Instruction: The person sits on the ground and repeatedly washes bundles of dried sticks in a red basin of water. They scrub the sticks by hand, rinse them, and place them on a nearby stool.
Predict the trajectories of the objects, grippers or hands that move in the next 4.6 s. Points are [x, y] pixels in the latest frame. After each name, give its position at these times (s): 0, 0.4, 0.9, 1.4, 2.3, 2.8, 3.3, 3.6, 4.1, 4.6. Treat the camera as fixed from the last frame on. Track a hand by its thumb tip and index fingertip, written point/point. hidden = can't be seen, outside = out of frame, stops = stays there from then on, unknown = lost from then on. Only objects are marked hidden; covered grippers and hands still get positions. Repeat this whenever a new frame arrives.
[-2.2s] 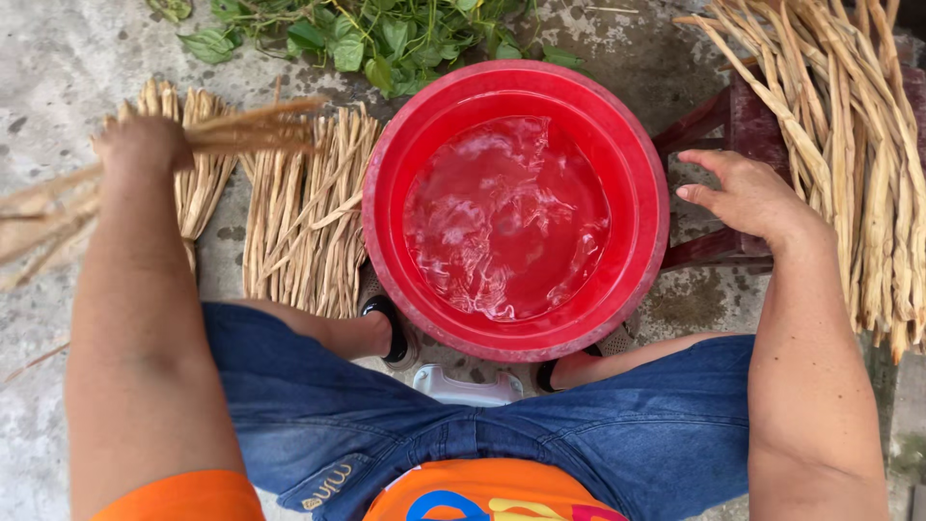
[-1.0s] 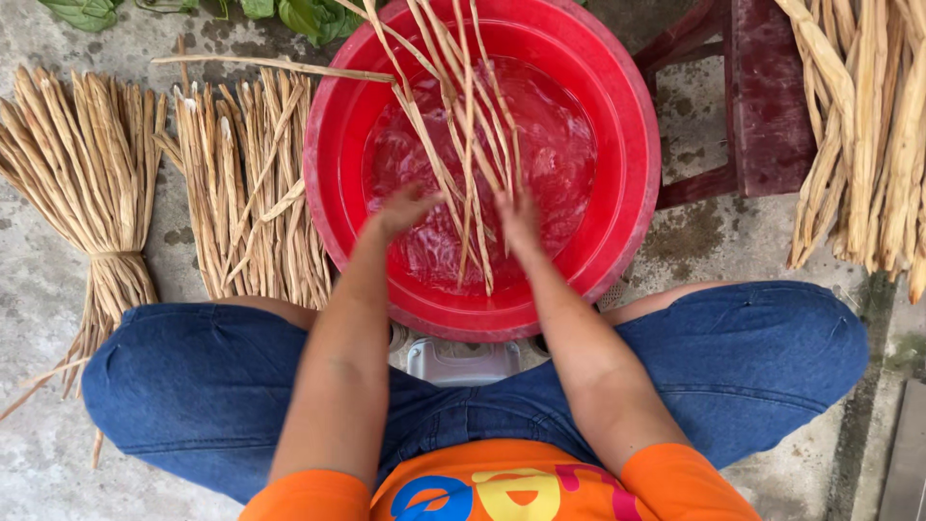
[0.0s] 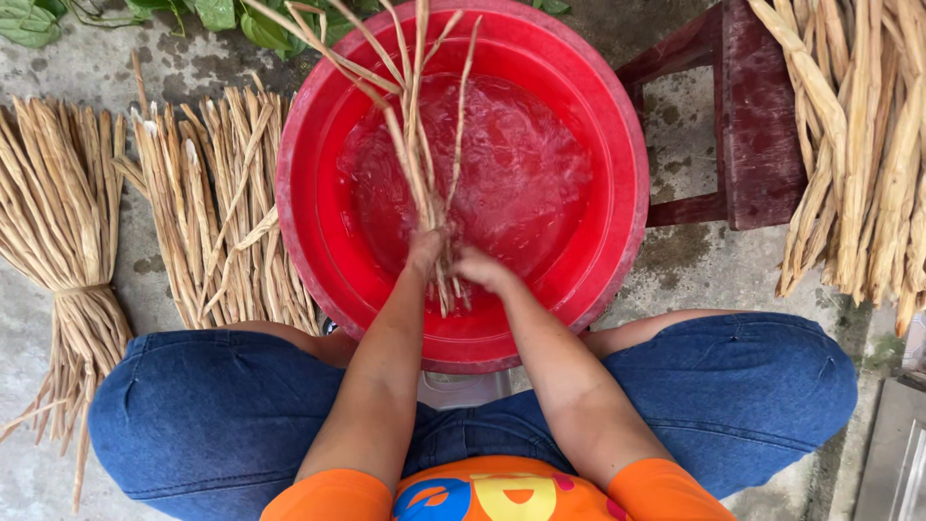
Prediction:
small bunch of dried tan sticks: [420, 166] [541, 218] [513, 179] [517, 238] [603, 199] [590, 208] [578, 204] [527, 218] [497, 209] [542, 237]
left hand: [457, 216]/[447, 220] [492, 302]/[491, 290] [478, 270]/[476, 264] [452, 277]/[451, 271] [583, 266]/[563, 148] [548, 258]/[565, 242] [548, 240]/[563, 234] [541, 245]/[541, 218] [510, 232]/[520, 213] [547, 242]/[553, 250]
right hand: [437, 264]/[431, 260] [498, 214]/[500, 216] [480, 174]/[520, 149] [504, 202]/[510, 184] [601, 192]/[614, 136] outside/[879, 30] [596, 158]/[588, 149] [643, 170]/[621, 153] [909, 128]/[835, 83] [705, 138]/[662, 149]

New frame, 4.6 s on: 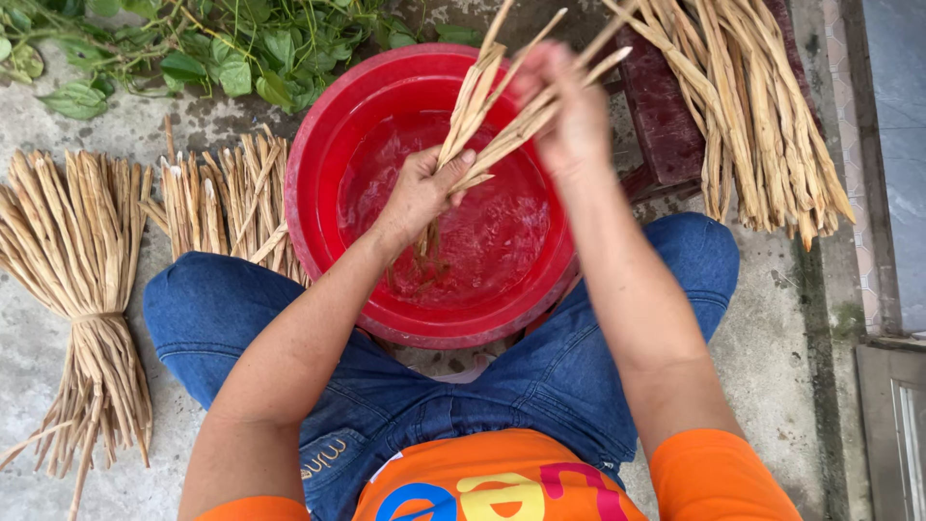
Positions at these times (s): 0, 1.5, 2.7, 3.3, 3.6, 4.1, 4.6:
small bunch of dried tan sticks: [466, 145] [427, 133] [437, 143] [436, 138] [451, 152] [450, 140] [455, 143]
left hand: [472, 153]/[482, 167] [436, 105]/[434, 75] [463, 154]/[462, 132] [460, 144]/[468, 139] [449, 130]/[481, 151] [452, 133]/[462, 114] [460, 138]/[469, 135]
right hand: [548, 40]/[526, 56] [429, 179]/[436, 119] [502, 90]/[494, 89] [470, 120]/[466, 119] [479, 117]/[467, 110] [461, 128]/[457, 124] [467, 108]/[464, 111]

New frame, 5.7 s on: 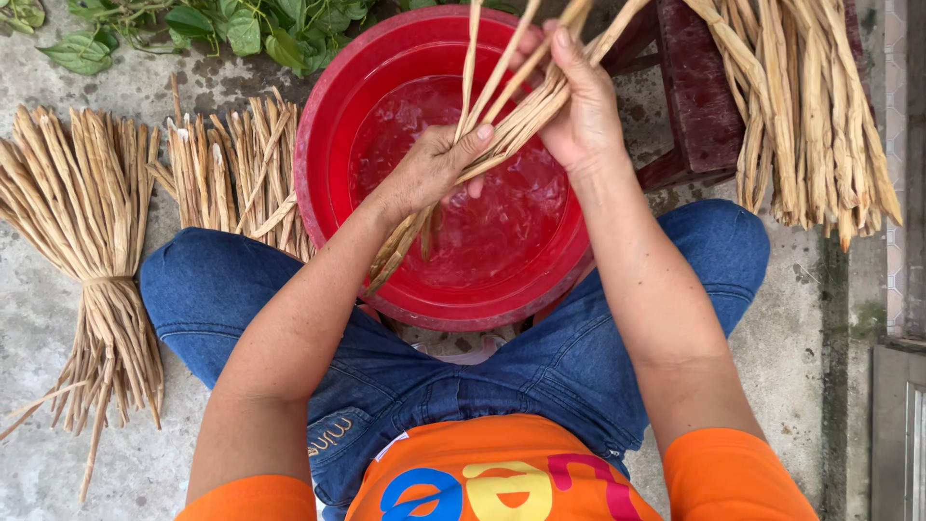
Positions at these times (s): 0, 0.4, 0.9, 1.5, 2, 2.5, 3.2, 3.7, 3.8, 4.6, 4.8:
small bunch of dried tan sticks: [499, 130] [511, 124] [523, 119] [483, 107] [497, 94] [407, 5] [492, 69] [452, 72] [460, 81] [479, 70] [495, 63]
left hand: [488, 126]/[498, 161] [508, 172]/[512, 142] [517, 166]/[518, 174] [499, 129]/[500, 136] [505, 134]/[502, 144] [456, 72]/[457, 47] [492, 124]/[488, 156] [475, 122]/[478, 120] [482, 134]/[484, 144] [470, 120]/[481, 155] [480, 128]/[498, 149]
right hand: [548, 36]/[532, 36] [523, 47]/[513, 42] [523, 58]/[514, 47] [475, 90]/[472, 78] [492, 84]/[502, 57] [544, 71]/[481, 78] [478, 101]/[465, 91] [465, 96]/[455, 107] [492, 71]/[468, 92] [462, 95]/[449, 71] [471, 94]/[457, 83]

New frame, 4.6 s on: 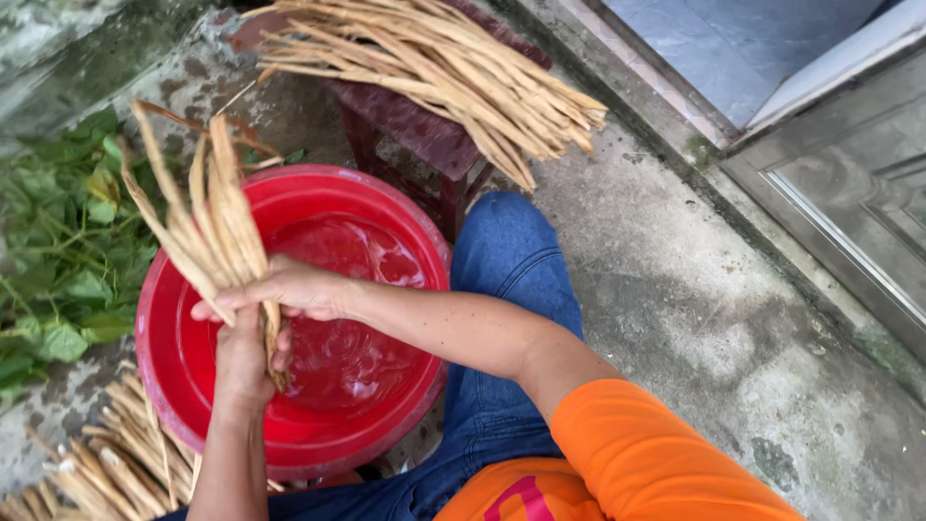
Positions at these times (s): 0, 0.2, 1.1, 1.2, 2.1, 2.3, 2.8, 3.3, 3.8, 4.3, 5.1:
small bunch of dried tan sticks: [229, 253] [242, 235] [246, 244] [252, 236] [236, 271] [274, 250] [267, 237] [228, 250] [248, 265] [241, 264] [253, 270]
left hand: [255, 290]/[290, 304] [270, 288]/[303, 288] [268, 284]/[296, 288] [283, 281]/[311, 292] [264, 292]/[305, 303] [312, 291]/[346, 309] [320, 292]/[351, 312] [284, 292]/[308, 301] [273, 300]/[304, 290] [279, 300]/[291, 284] [292, 298]/[315, 300]
right hand: [225, 284]/[209, 270] [243, 271]/[234, 267] [226, 254]/[232, 261] [234, 232]/[232, 247] [237, 293]/[230, 288] [239, 229]/[231, 230] [246, 234]/[234, 212] [215, 272]/[207, 271] [223, 236]/[215, 247] [235, 258]/[239, 257] [247, 227]/[244, 242]

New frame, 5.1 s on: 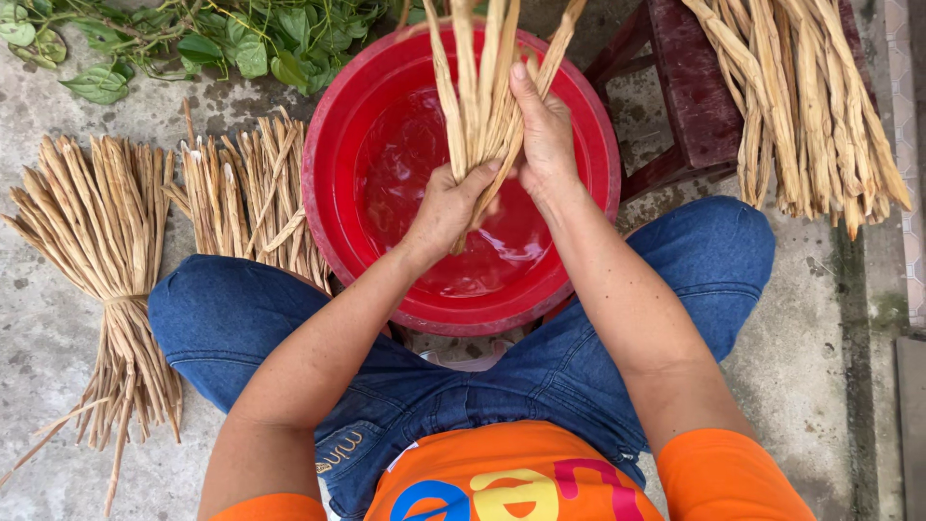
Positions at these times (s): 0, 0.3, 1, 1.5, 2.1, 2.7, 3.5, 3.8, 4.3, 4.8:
small bunch of dried tan sticks: [485, 116] [465, 112] [459, 109] [502, 119] [515, 120] [512, 123] [475, 132] [374, 88] [401, 114] [479, 129]
left hand: [494, 163]/[504, 180] [481, 163]/[487, 155] [471, 147]/[484, 160] [492, 165]/[505, 183] [511, 191]/[511, 188] [501, 188]/[511, 182] [506, 169]/[518, 164] [424, 91]/[427, 68] [468, 125]/[470, 102] [491, 165]/[492, 206]
right hand: [516, 75]/[495, 86] [491, 88]/[478, 95] [458, 118]/[453, 133] [492, 76]/[485, 83] [507, 72]/[501, 64] [502, 79]/[488, 81] [497, 89]/[458, 96] [528, 114]/[471, 122] [516, 117]/[472, 115] [469, 143]/[446, 116]

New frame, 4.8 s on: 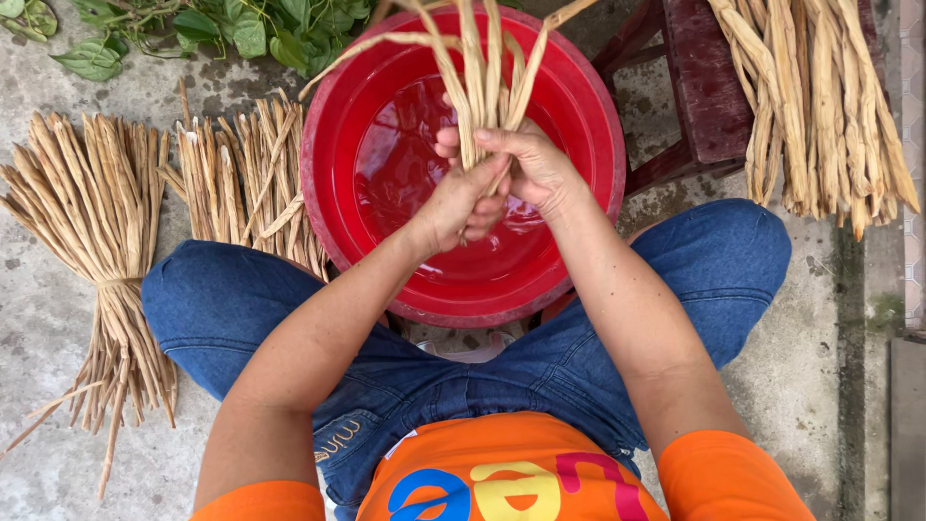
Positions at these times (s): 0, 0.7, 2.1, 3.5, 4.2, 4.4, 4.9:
small bunch of dried tan sticks: [488, 116] [480, 114] [421, 100] [444, 143] [484, 145] [489, 150] [430, 180]
left hand: [498, 153]/[498, 196] [496, 166]/[495, 193] [452, 142]/[465, 171] [480, 244]/[463, 218] [452, 212]/[440, 210] [465, 195]/[437, 207] [422, 122]/[428, 117]
right hand: [477, 130]/[453, 101] [468, 118]/[460, 118] [553, 79]/[461, 96] [434, 171]/[434, 168] [473, 218]/[483, 222] [470, 204]/[472, 218] [447, 240]/[465, 229]

